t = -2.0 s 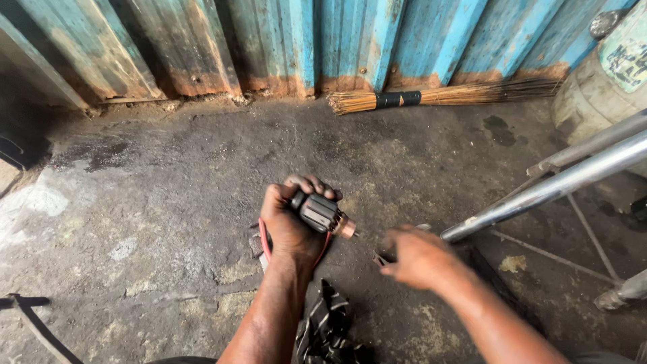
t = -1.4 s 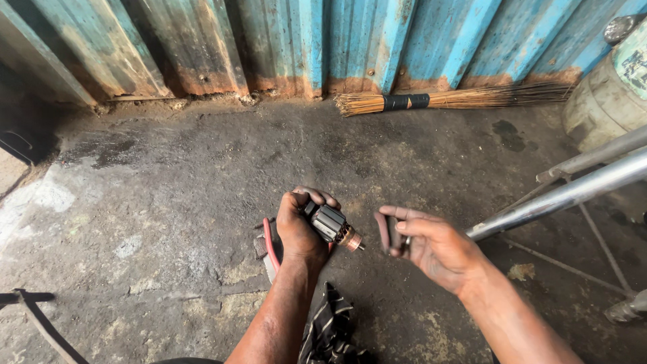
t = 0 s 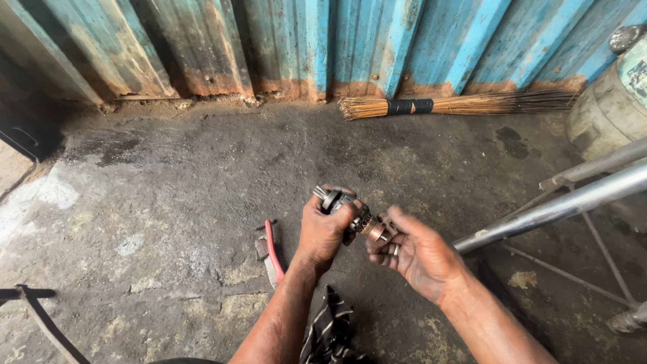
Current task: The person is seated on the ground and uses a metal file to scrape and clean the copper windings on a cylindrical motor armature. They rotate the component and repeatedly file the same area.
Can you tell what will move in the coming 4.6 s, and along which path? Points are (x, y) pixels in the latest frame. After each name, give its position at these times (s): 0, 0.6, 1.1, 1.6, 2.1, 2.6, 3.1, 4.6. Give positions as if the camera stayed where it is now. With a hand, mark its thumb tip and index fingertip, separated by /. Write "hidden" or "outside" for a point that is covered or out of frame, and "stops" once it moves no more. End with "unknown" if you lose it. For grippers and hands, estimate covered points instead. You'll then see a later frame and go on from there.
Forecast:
cylindrical motor armature with copper end: (349, 212) (338, 212) (340, 212) (338, 214) (336, 215) (335, 219) (334, 215) (340, 222)
small folded strip of dark sandpaper: (387, 229) (370, 239) (373, 241) (371, 241) (374, 243) (382, 236) (367, 245) (369, 256)
left hand: (357, 205)/(351, 198) (334, 199)/(336, 198) (336, 201)/(336, 196) (333, 202)/(334, 197) (333, 205)/(332, 200) (331, 204)/(331, 203) (330, 203)/(330, 202) (335, 208)/(337, 204)
right hand: (394, 212)/(379, 226) (362, 241)/(368, 232) (356, 249)/(366, 232) (356, 244)/(365, 234) (354, 241)/(365, 238) (353, 236)/(362, 236) (360, 226)/(362, 233) (369, 224)/(357, 239)

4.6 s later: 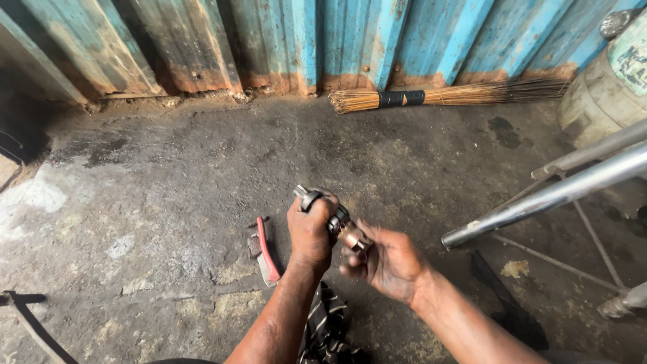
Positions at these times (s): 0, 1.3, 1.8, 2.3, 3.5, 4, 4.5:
cylindrical motor armature with copper end: (333, 216) (338, 210) (337, 220) (340, 218) (365, 227) (356, 216) (362, 217)
small folded strip of dark sandpaper: (362, 250) (373, 238) (359, 264) (367, 264) hidden hidden hidden
left hand: (328, 203)/(329, 199) (339, 198)/(333, 197) (335, 208)/(339, 199) (335, 207)/(342, 194) (373, 220)/(376, 204) (361, 196)/(352, 209) (377, 204)/(370, 201)
right hand: (361, 218)/(349, 233) (350, 246)/(370, 235) (358, 244)/(350, 246) (372, 234)/(350, 240) (385, 264)/(363, 293) (361, 242)/(369, 249) (383, 287)/(390, 307)

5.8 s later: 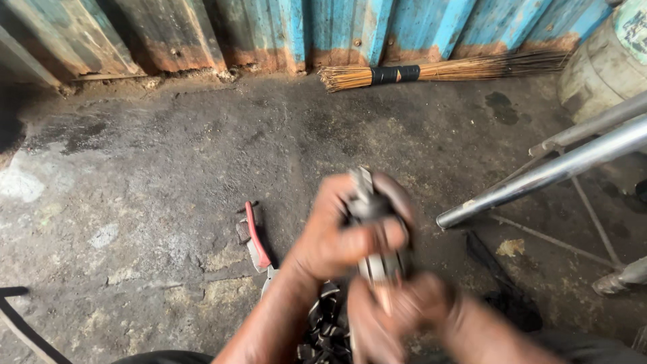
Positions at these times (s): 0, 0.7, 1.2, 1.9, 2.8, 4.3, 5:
cylindrical motor armature with copper end: (376, 235) (358, 213) (344, 195) (350, 201) (342, 210) (356, 216) (333, 199)
left hand: (391, 232)/(398, 218) (366, 197)/(372, 188) (344, 172)/(340, 177) (361, 183)/(354, 185) (348, 188)/(345, 195) (372, 208)/(373, 203) (333, 175)/(331, 179)
right hand: (371, 277)/(379, 296) (378, 300)/(377, 307) (357, 217)/(371, 206) (356, 239)/(361, 246) (351, 243)/(357, 252) (356, 273)/(363, 283) (363, 243)/(378, 236)

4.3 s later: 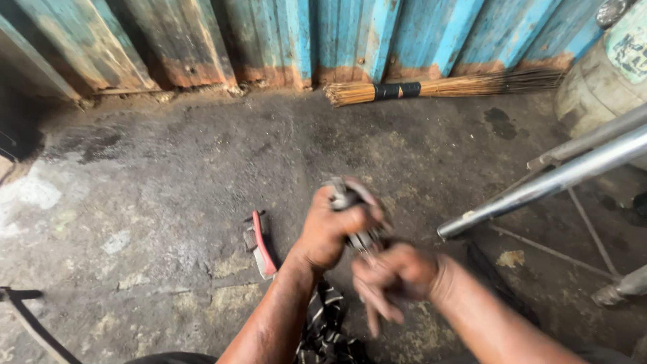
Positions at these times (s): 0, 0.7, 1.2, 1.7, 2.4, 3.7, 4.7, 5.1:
cylindrical motor armature with copper end: (359, 224) (337, 208) (354, 212) (352, 215) (350, 219) (347, 227) (354, 217) (345, 250)
left hand: (375, 217)/(376, 212) (337, 186)/(335, 189) (348, 184)/(349, 194) (356, 181)/(359, 195) (324, 171)/(337, 197) (335, 178)/(343, 207) (340, 172)/(355, 192) (326, 183)/(339, 246)
right hand: (358, 279)/(365, 289) (365, 252)/(380, 245) (355, 230)/(363, 233) (357, 249)/(365, 253) (352, 244)/(362, 251) (349, 260)/(355, 267) (356, 253)/(360, 254) (379, 316)/(385, 325)

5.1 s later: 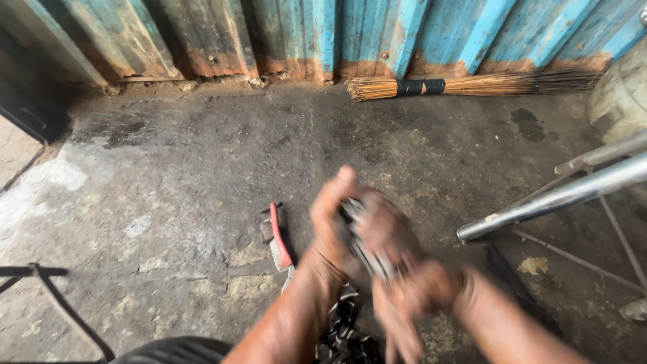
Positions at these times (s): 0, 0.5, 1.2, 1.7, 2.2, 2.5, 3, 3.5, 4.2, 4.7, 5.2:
cylindrical motor armature with copper end: (368, 243) (360, 220) (355, 224) (366, 213) (363, 231) (339, 208) (342, 206) (343, 204) (346, 210) (340, 210) (340, 208)
small folded strip of dark sandpaper: hidden hidden hidden hidden hidden hidden (402, 232) (389, 215) (386, 239) (384, 240) (377, 239)
left hand: (351, 174)/(361, 238) (323, 170)/(340, 191) (310, 168)/(335, 198) (326, 169)/(356, 190) (352, 184)/(364, 214) (313, 172)/(329, 185) (316, 171)/(332, 183) (317, 171)/(330, 182) (324, 165)/(338, 184) (320, 169)/(333, 186) (317, 167)/(331, 184)
right hand: (398, 311)/(403, 321) (372, 228)/(376, 230) (368, 244)/(374, 247) (378, 234)/(383, 236) (379, 266)/(380, 282) (386, 259)/(408, 222) (389, 248)/(389, 231) (378, 217)/(383, 200) (390, 209)/(380, 225) (383, 207)/(373, 223) (380, 210)/(377, 220)

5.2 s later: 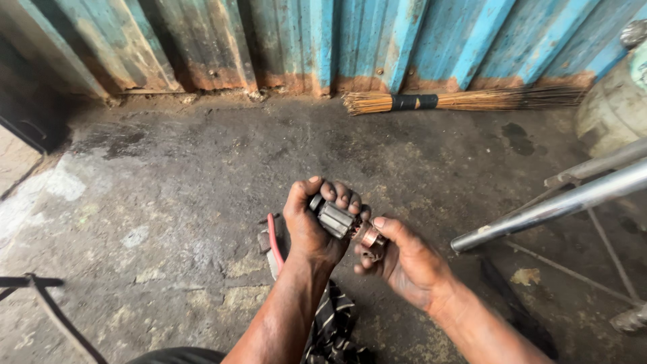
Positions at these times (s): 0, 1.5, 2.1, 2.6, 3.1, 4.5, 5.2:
small folded strip of dark sandpaper: (373, 250) (374, 237) (372, 236) (369, 251) (371, 251) (373, 252) (383, 241)
right hand: (376, 221)/(373, 231) (363, 240)/(375, 233) (370, 227)/(369, 234) (369, 224)/(364, 236) (376, 221)/(368, 234) (377, 223)/(370, 237) (367, 236)/(378, 240)

